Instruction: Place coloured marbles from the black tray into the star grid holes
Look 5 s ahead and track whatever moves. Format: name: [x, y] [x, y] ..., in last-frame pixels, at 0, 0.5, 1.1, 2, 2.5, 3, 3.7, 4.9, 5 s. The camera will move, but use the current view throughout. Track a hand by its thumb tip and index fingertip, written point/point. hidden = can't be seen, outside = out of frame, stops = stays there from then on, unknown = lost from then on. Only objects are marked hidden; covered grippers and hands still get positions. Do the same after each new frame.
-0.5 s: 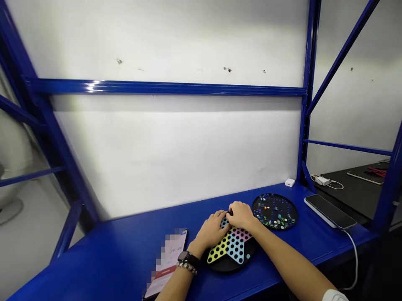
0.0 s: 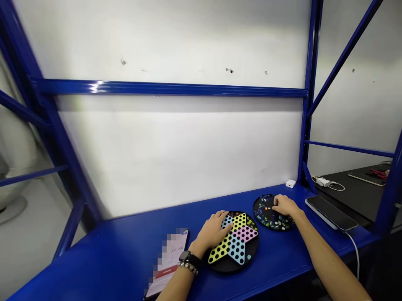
right hand: [274, 206]/[274, 205] [276, 215]/[278, 216] [282, 220]/[279, 219] [282, 188]/[281, 187] [262, 222]/[264, 223] [260, 212]/[263, 215] [256, 214]/[256, 216] [240, 249]/[240, 249] [240, 250]/[241, 248]

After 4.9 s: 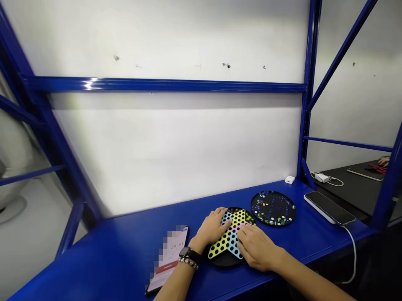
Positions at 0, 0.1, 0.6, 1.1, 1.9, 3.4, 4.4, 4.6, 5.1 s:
right hand: [239, 244]/[239, 245] [239, 245]/[239, 243] [275, 218]/[273, 220] [283, 220]/[284, 223] [286, 179]/[288, 183] [244, 244]/[242, 244] [273, 222]/[274, 225] [267, 221]/[268, 223] [258, 219]/[263, 222]

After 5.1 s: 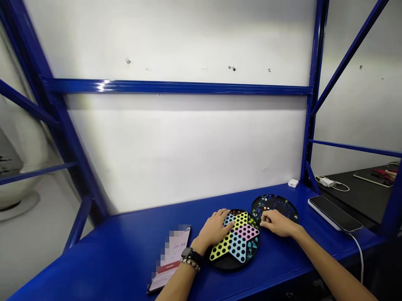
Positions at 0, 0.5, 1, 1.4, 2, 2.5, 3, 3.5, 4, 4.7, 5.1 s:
right hand: [261, 223]/[266, 225] [257, 196]/[260, 203] [254, 211]/[259, 217] [254, 212]/[258, 218] [254, 212]/[256, 221] [258, 217]/[258, 219] [258, 218]/[257, 220] [275, 184]/[274, 191] [293, 204]/[295, 209] [275, 199]/[276, 203] [272, 200]/[272, 204]

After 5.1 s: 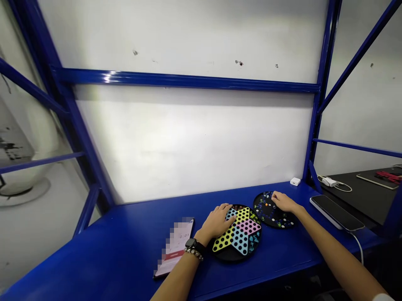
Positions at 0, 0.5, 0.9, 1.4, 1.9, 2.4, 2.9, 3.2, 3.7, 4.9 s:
left hand: [235, 215]/[233, 205] [235, 215]/[233, 205] [235, 215]/[233, 205] [235, 215]/[233, 205] [235, 215]/[233, 205] [235, 215]/[233, 205] [223, 206]/[226, 199] [225, 207]/[226, 200] stops
right hand: [274, 197]/[274, 201] [270, 203]/[268, 203] [266, 195]/[266, 194] [263, 198]/[264, 195] [264, 197]/[265, 196] [265, 186]/[268, 192] [226, 248]/[227, 244] [222, 257]/[224, 247] [219, 259]/[222, 250] [261, 192]/[264, 192]

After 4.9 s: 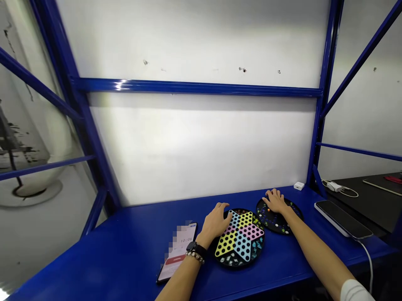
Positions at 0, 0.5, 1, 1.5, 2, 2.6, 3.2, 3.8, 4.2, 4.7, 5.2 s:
left hand: [229, 212]/[229, 205] [230, 211]/[229, 205] [229, 211]/[229, 205] [230, 212]/[230, 206] [231, 213]/[231, 206] [231, 212]/[231, 205] [203, 190]/[208, 189] [202, 191]/[207, 189] [204, 192]/[209, 190] [209, 194]/[214, 194] [211, 194]/[215, 196]
right hand: [264, 196]/[266, 196] [264, 197]/[267, 197] [266, 195]/[267, 197] [268, 195]/[269, 196] [268, 196]/[270, 199] [269, 191]/[269, 200] [204, 213]/[212, 225] [202, 223]/[205, 233] [203, 231]/[207, 232] [221, 211]/[221, 212] [260, 210]/[255, 207]

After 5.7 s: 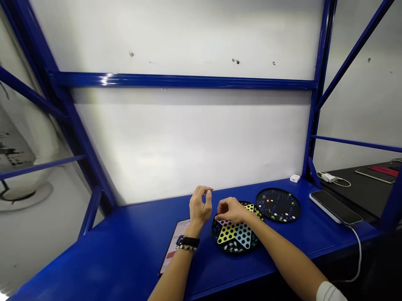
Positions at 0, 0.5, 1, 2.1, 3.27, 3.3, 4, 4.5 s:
left hand: [208, 190]/[213, 192] [209, 190]/[213, 192] [211, 191]/[215, 193] [212, 191]/[216, 193] [213, 191]/[217, 194] [213, 191]/[217, 194] [214, 191]/[217, 195] [227, 201]/[228, 204]
right hand: [217, 220]/[220, 217] [211, 228]/[212, 226] [248, 190]/[249, 189] [283, 193]/[284, 191] [270, 213]/[275, 209] [269, 214]/[273, 210] [265, 213]/[268, 213] [264, 203]/[266, 203]

